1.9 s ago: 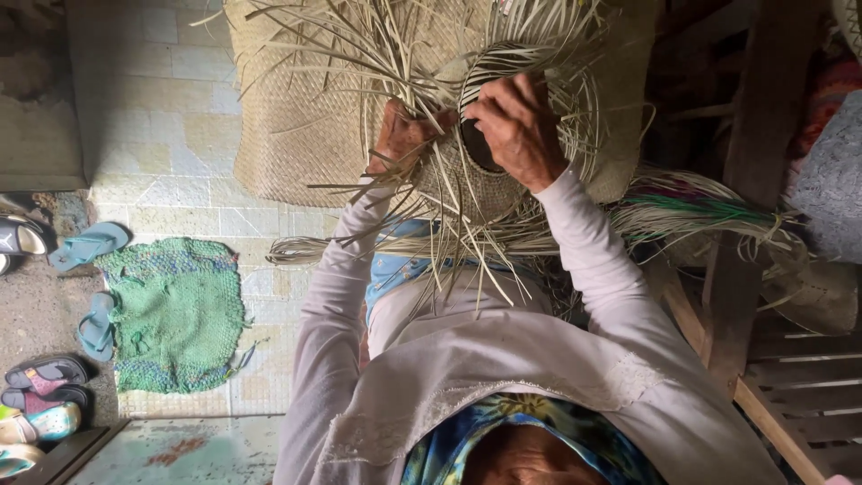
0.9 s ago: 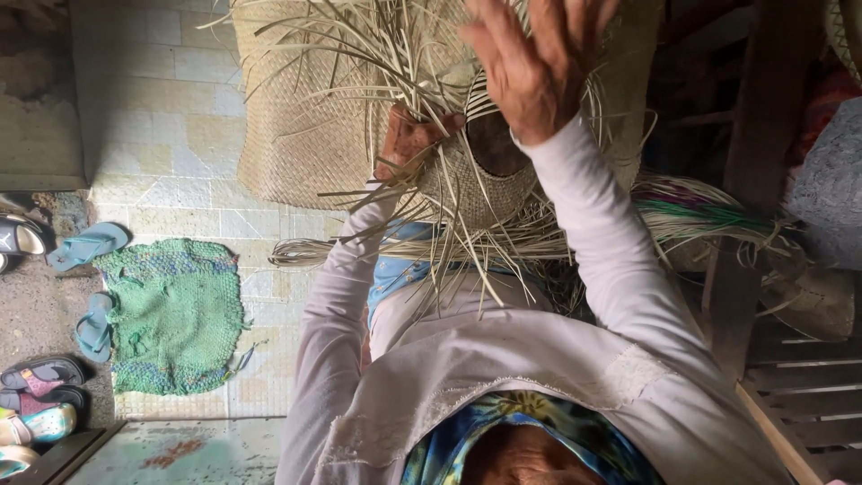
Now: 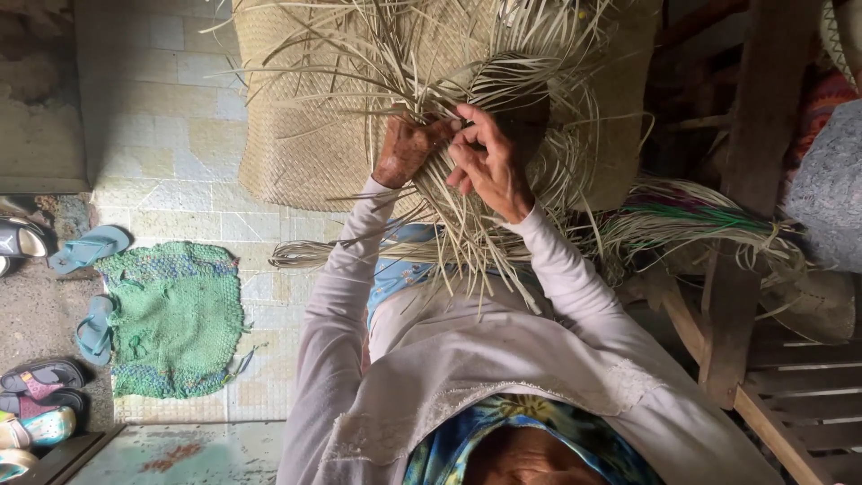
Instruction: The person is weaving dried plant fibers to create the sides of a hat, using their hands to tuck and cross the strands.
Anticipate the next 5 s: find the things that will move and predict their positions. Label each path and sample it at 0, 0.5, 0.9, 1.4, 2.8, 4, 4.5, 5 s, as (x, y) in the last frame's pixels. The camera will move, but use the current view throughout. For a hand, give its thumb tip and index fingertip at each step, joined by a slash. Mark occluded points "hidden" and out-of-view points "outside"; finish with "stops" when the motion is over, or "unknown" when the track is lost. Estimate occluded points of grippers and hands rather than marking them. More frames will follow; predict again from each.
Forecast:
left hand: (443, 125)/(443, 131) (448, 123)/(437, 136) (451, 160)/(435, 172) (411, 178)/(404, 183) (408, 171)/(408, 184) (401, 180)/(397, 159) (408, 170)/(415, 186) (413, 173)/(413, 179)
right hand: (453, 150)/(463, 110) (432, 141)/(437, 144) (363, 234)/(368, 226) (385, 213)/(374, 212) (407, 172)/(406, 170) (401, 170)/(407, 169) (414, 170)/(417, 171) (410, 172)/(409, 171)

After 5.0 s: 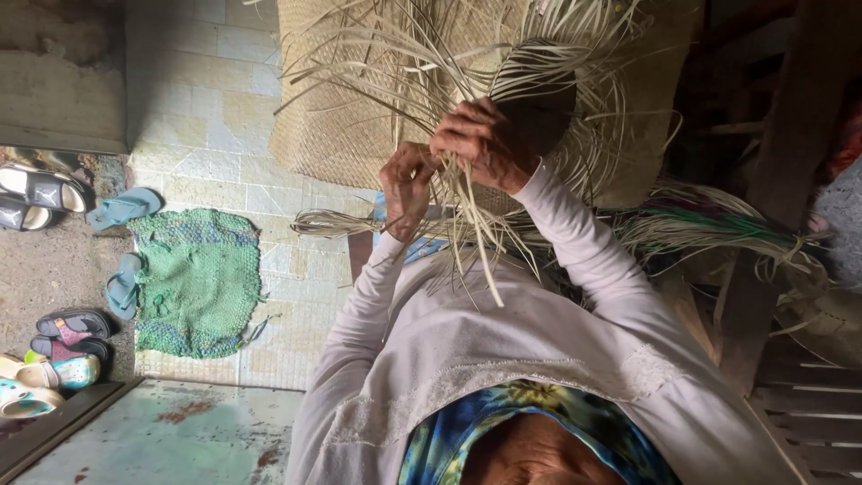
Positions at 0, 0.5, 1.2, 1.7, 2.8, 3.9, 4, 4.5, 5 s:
left hand: (440, 154)/(439, 160) (445, 153)/(444, 163) (453, 149)/(453, 158) (454, 146)/(452, 156) (454, 137)/(456, 149) (467, 125)/(466, 122) (459, 127)/(464, 127) (453, 135)/(458, 128) (470, 126)/(471, 139)
right hand: (438, 152)/(437, 150) (438, 138)/(439, 139) (439, 127)/(449, 127) (446, 135)/(453, 135) (462, 140)/(465, 137) (457, 118)/(460, 104) (467, 123)/(467, 118) (459, 105)/(474, 103) (471, 110)/(478, 109)

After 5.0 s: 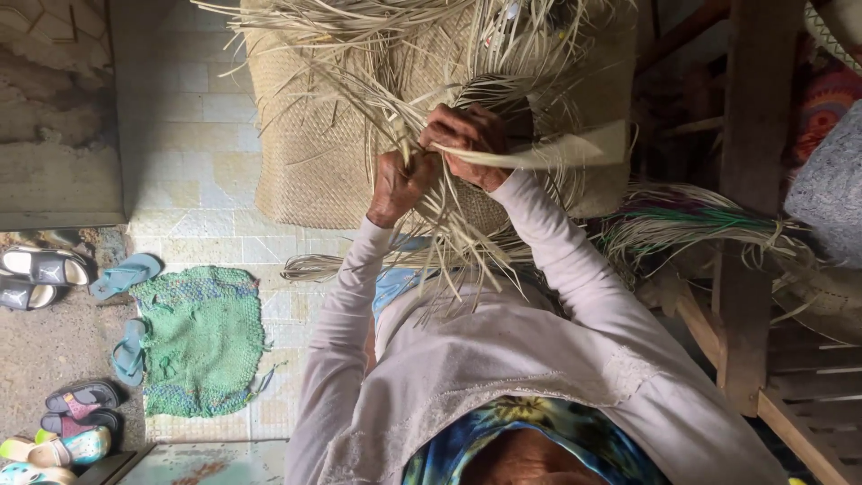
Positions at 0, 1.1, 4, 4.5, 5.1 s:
partly woven straw hat: (480, 140) (474, 151) (477, 158) (472, 160) (474, 142)
left hand: (434, 158)/(437, 169) (429, 151)/(429, 164) (408, 119)/(431, 123) (415, 131)/(434, 139) (408, 109)/(411, 108)
right hand: (431, 143)/(437, 141) (438, 141)/(442, 145) (475, 124)/(482, 129) (443, 52)/(443, 52) (432, 251)/(424, 244)

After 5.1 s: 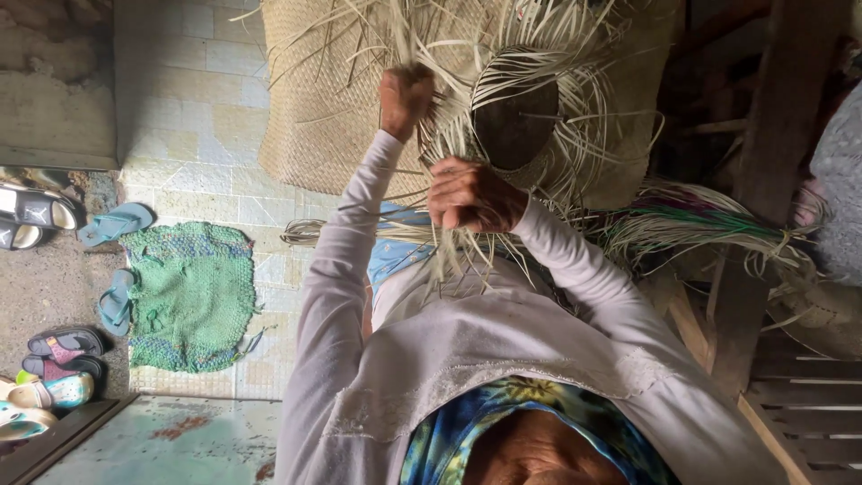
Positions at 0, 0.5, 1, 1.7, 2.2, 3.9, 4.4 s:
left hand: (430, 78)/(434, 77) (350, 134)/(361, 139) (407, 144)/(421, 160) (455, 135)/(441, 142) (448, 135)/(441, 148) (283, 144)/(302, 139) (289, 227)/(284, 230)
right hand: (453, 229)/(441, 222) (459, 242)/(437, 225) (477, 205)/(457, 219) (534, 146)/(516, 152) (532, 98)/(519, 135) unknown

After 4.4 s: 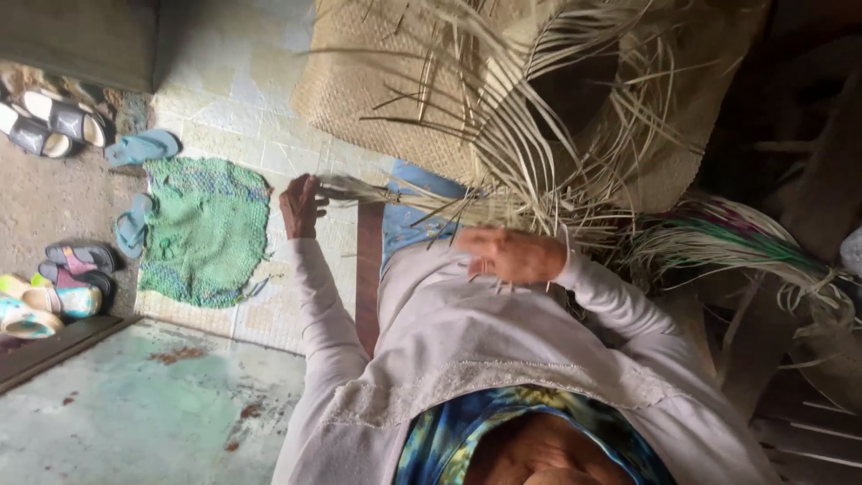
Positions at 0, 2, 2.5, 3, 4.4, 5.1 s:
single dried fiber strand: hidden (231, 203) (480, 277) (523, 250) (519, 208) (607, 150)
left hand: (313, 171)/(308, 174) (71, 205)/(69, 189) (377, 213)/(373, 210) (452, 194)/(464, 206) (516, 228)/(515, 227) (444, 276)/(460, 276)
right hand: (468, 274)/(447, 250) (481, 247)/(481, 208) (602, 385)/(595, 361) (615, 307)/(612, 300) (530, 212)/(530, 211) (793, 9)/(799, 48)

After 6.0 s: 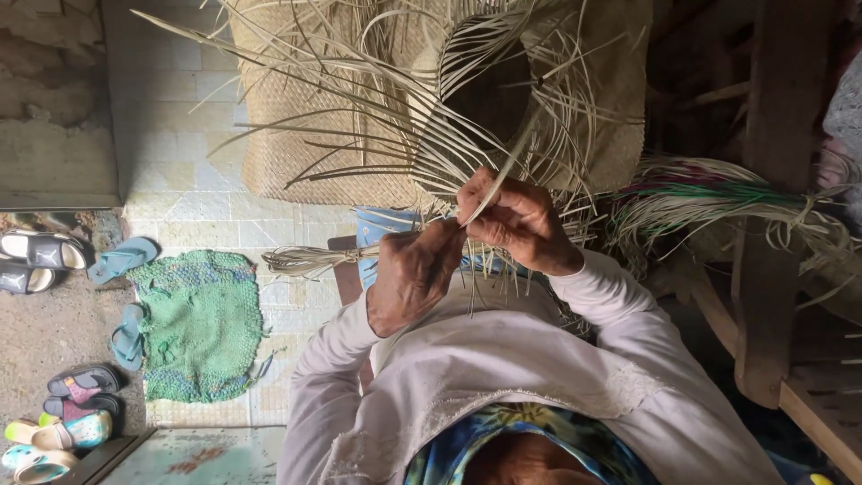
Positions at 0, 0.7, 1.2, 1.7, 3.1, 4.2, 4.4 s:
single dried fiber strand: (474, 213) (486, 206) (495, 173) (411, 150) (379, 180) (237, 221) (235, 225)
left hand: (464, 238)/(469, 240) (467, 263)/(474, 264) (369, 325)/(385, 331) (156, 326)/(162, 315) (71, 310)/(110, 292) (249, 263)/(248, 257) (254, 262)/(247, 254)
right hand: (471, 232)/(462, 224) (494, 188)/(485, 188) (610, 47)/(607, 46) (655, 0)/(652, 14) (727, 23)/(716, 29) (417, 281)/(401, 244) (423, 276)/(411, 239)

